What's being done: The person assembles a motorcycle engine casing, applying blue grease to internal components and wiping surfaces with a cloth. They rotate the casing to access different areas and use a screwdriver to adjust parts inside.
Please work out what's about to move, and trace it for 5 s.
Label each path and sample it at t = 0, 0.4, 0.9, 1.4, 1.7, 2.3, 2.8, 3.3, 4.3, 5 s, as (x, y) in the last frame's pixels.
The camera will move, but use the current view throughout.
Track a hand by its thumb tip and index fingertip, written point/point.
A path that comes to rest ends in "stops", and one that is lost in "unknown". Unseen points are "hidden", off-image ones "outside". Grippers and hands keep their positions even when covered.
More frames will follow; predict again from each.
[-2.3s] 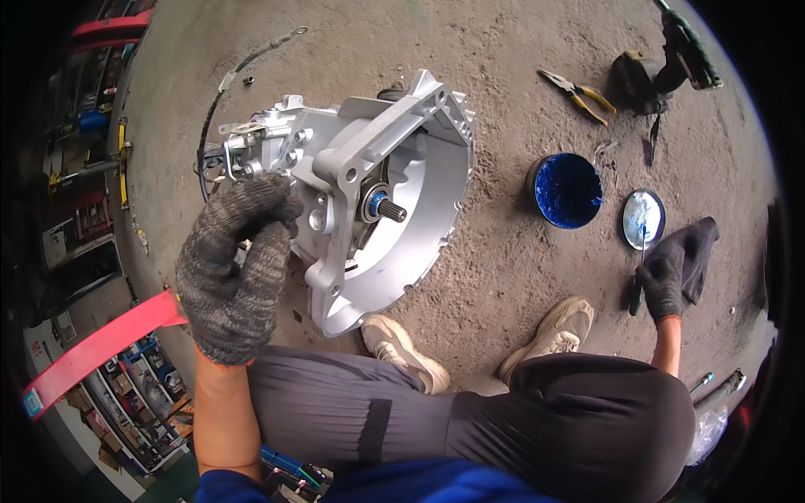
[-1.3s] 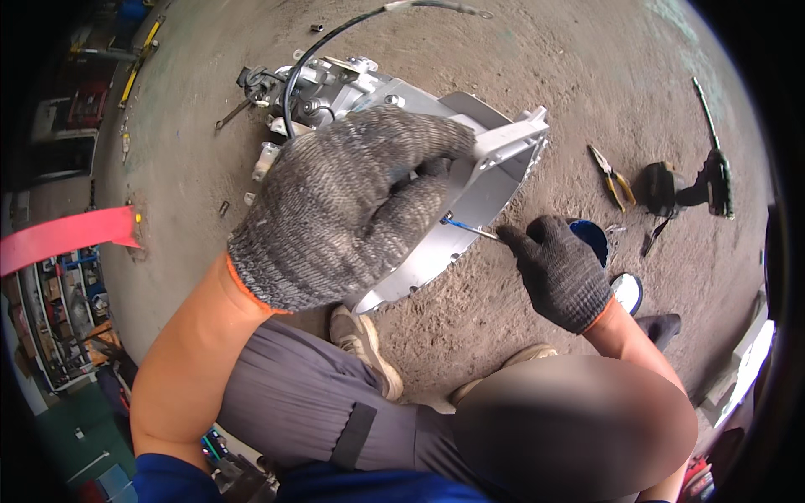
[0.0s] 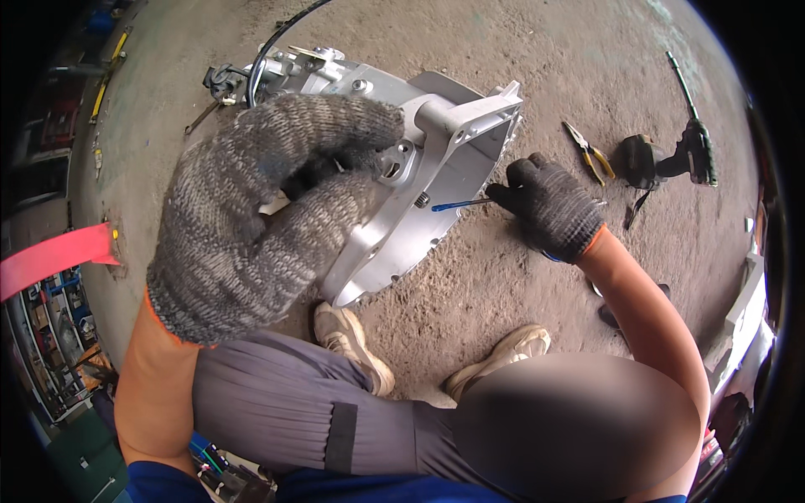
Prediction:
screwdriver with dark green handle: (485, 200) (481, 207) (483, 208) (416, 237) (446, 241) (431, 245) (630, 314) (632, 272) (583, 245) (537, 227)
round black grease tub lid with white underside: (597, 288) (597, 288) (597, 288) (597, 288) (597, 288) (597, 288) (597, 288) (611, 275) (577, 223) (563, 216)
left hand: (338, 187)/(385, 126) (329, 194)/(369, 130) (337, 197)/(376, 136) (326, 215)/(364, 156) (310, 216)/(341, 154) (319, 212)/(341, 142) (286, 212)/(301, 163) (301, 219)/(328, 180) (315, 249)/(352, 216) (336, 194)/(365, 149)
right hand: (519, 202)/(491, 184) (514, 210)/(490, 196) (504, 224)/(490, 196) (424, 256)/(432, 237) (446, 256)/(452, 243) (442, 266)/(448, 250) (613, 327)/(620, 320) (621, 277)/(623, 280) (571, 249)/(585, 234) (532, 254)/(545, 223)

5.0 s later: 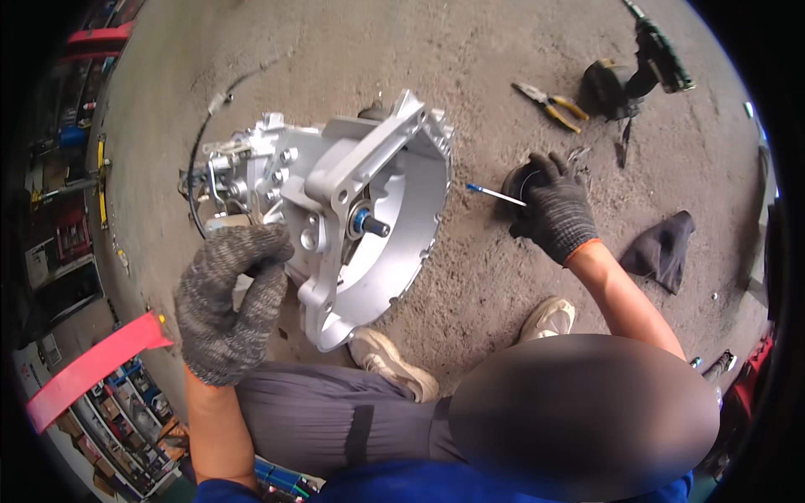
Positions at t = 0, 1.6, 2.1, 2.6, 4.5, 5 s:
screwdriver with dark green handle: (519, 204) (675, 288) (759, 279) (731, 346) hidden hidden
round black grease tub lid with white underside: (533, 189) (543, 203) stops
dark grey cloth: (660, 250) (650, 267) (688, 243) (667, 302) (608, 311) (608, 311)
left hand: (272, 275)/(273, 239) (363, 268)/(391, 238) (361, 247)/(385, 224) (383, 249)/(402, 228) (321, 259)/(350, 252) (321, 256)/(352, 253)
right hand: (523, 232)/(527, 196) (654, 290)/(656, 289) (732, 268)/(732, 260) (728, 347)/(730, 338) unknown

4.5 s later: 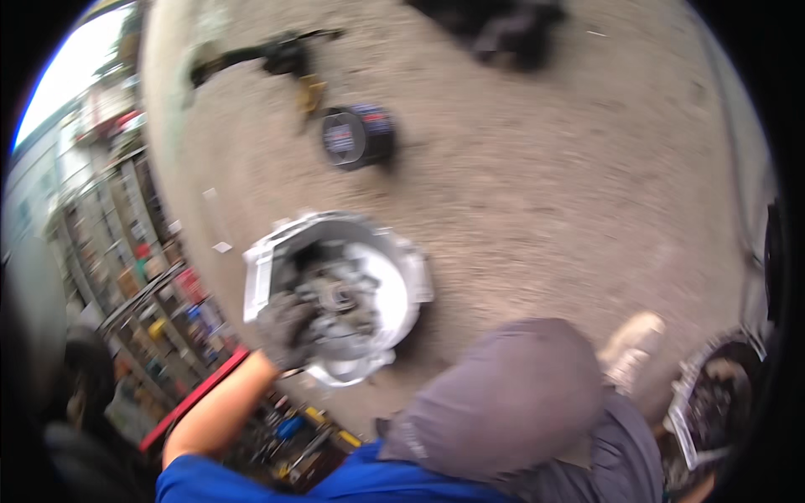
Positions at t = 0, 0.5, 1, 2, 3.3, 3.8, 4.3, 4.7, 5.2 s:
left hand: (311, 334)/(312, 315) (292, 337)/(295, 320) (283, 334)/(282, 315) (259, 315)/(259, 300) (261, 324)/(263, 309) (258, 325)/(257, 309) (254, 317)/(254, 303) (251, 320)/(253, 304) (264, 299)/(265, 275)

